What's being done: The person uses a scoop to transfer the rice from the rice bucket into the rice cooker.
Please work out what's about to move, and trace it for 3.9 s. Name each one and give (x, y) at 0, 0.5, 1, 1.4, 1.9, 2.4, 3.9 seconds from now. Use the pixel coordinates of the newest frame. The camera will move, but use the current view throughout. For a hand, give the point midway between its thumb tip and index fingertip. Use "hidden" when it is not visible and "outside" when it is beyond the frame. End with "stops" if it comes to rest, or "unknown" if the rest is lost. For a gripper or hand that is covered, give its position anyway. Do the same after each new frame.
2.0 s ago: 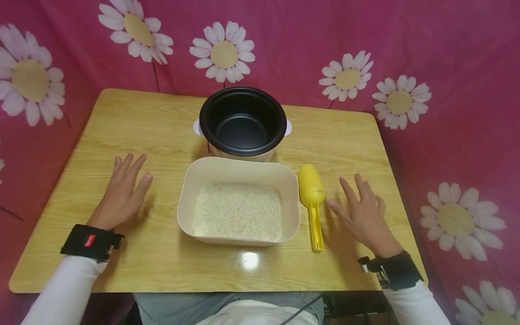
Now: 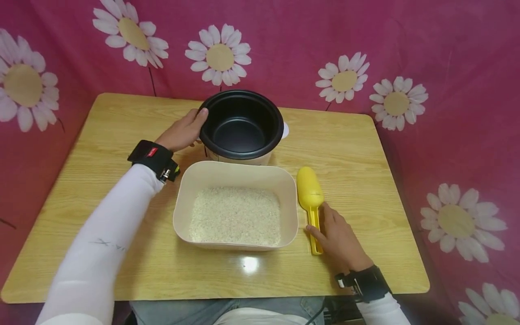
yellow plastic scoop: (310, 198) (310, 198) (310, 198) (310, 198) (310, 198) (311, 197) (299, 182)
right hand: (315, 214) (316, 215) (318, 215) (313, 219) (314, 220) (322, 217) (316, 199)

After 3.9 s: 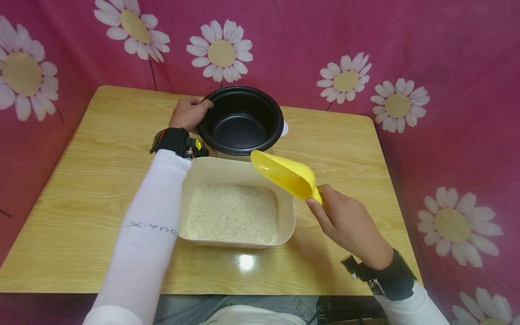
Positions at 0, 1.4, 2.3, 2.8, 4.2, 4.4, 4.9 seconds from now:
yellow plastic scoop: (297, 181) (235, 188) (230, 192) (230, 193) stops
left hand: (214, 107) (214, 108) (205, 104) (212, 116) stops
right hand: (314, 199) (258, 199) (253, 199) (253, 200) (252, 201) (251, 203) (251, 206)

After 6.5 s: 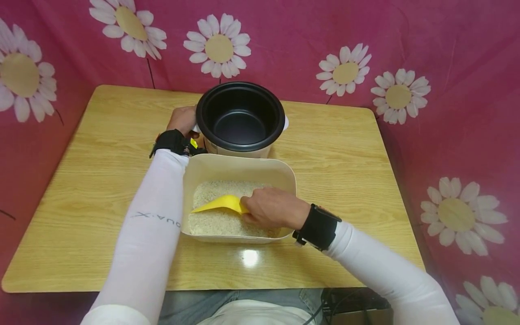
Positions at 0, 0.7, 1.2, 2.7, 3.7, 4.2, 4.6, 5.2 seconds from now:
yellow plastic scoop: (229, 203) (231, 205) (230, 209) (227, 216) (228, 211) (233, 198) (247, 195) (248, 189)
right hand: (251, 214) (249, 217) (250, 219) (251, 218) (253, 214) (263, 206) (271, 207) (270, 202)

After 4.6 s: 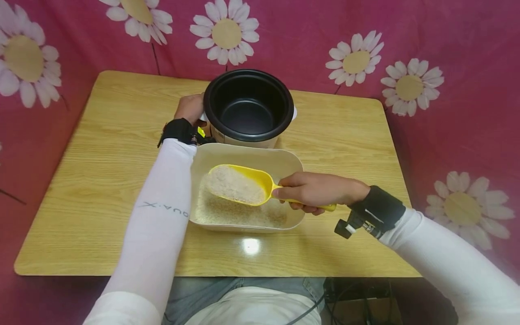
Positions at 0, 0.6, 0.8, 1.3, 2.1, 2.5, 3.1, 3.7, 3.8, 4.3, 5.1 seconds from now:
yellow plastic scoop: (255, 187) (256, 181) (256, 179) (259, 174) (266, 162) (270, 136) (258, 113) (247, 108) (249, 108) (263, 109) (272, 104)
right hand: (279, 200) (278, 194) (278, 193) (283, 191) (284, 181) (286, 160) (267, 137) (257, 136) (259, 136) (272, 136) (283, 130)

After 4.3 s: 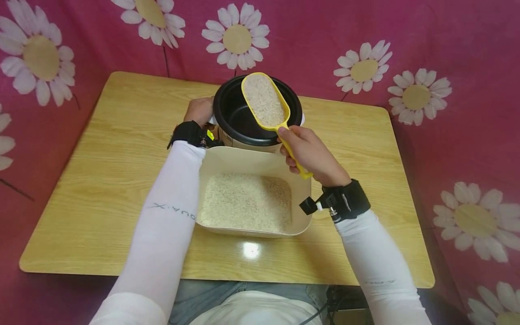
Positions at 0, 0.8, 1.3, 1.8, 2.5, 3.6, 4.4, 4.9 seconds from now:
yellow plastic scoop: (273, 113) (281, 109) (284, 109) (287, 104) (289, 102) (293, 96) (290, 112) (285, 125)
right hand: (281, 140) (292, 134) (295, 133) (298, 129) (301, 125) (306, 119) (305, 134) (303, 149)

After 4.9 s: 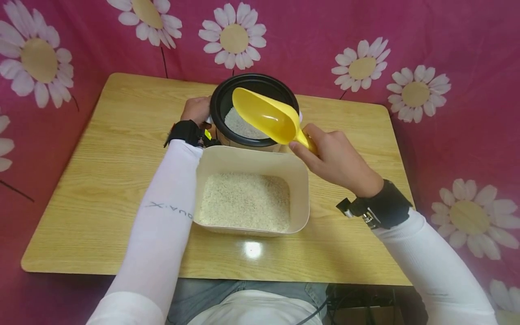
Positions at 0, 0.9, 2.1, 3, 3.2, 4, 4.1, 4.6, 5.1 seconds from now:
yellow plastic scoop: (281, 124) (270, 162) (246, 172) (240, 182) (239, 188) (240, 198) (239, 199) (240, 202) (238, 209)
right hand: (299, 147) (292, 179) (267, 184) (263, 189) (261, 196) (261, 207) (261, 208) (260, 211) (259, 213)

